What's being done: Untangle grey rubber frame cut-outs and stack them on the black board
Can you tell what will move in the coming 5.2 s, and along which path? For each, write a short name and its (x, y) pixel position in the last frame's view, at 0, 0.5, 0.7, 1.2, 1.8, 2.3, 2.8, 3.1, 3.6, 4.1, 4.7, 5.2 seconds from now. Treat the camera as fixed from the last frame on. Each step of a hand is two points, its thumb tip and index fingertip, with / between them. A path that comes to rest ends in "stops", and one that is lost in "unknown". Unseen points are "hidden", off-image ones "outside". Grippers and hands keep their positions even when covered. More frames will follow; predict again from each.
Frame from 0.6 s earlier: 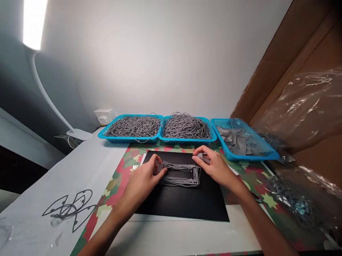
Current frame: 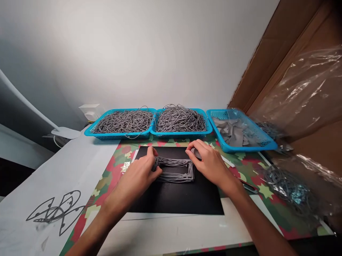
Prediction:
stack of grey rubber frames: (174, 170) (173, 171) (173, 172) (173, 170) (176, 167) (178, 170) (182, 170) (182, 171) (181, 170) (176, 171) (180, 172) (180, 175)
grey fabric strip: (196, 152) (194, 156) (194, 156) (177, 165) (181, 167) (184, 169) (165, 174) (169, 165) (165, 163) (162, 153) (174, 154) (174, 156)
left hand: (157, 166)/(156, 159) (160, 167)/(155, 163) (157, 167)/(156, 161) (162, 160)/(160, 157) (171, 161)/(172, 157) (173, 159)/(173, 159) (177, 167)/(173, 156) (165, 165)/(165, 164) (161, 157)/(163, 162) (163, 147)/(165, 152) (171, 159)/(172, 153) (175, 160)/(174, 152)
right hand: (189, 151)/(189, 154) (187, 153)/(187, 156) (188, 153)/(187, 157) (178, 166)/(173, 162) (170, 164)/(168, 174) (180, 158)/(186, 160) (177, 154)/(175, 154) (176, 156)/(175, 157) (176, 153)/(177, 157) (172, 163)/(175, 162) (173, 163)/(182, 155) (179, 164)/(180, 161)

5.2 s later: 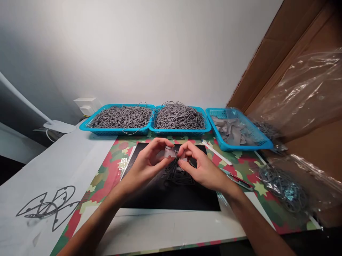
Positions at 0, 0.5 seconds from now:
left hand: (173, 157)/(173, 148) (170, 148)/(172, 143)
right hand: (177, 161)/(179, 158) (173, 154)/(172, 156)

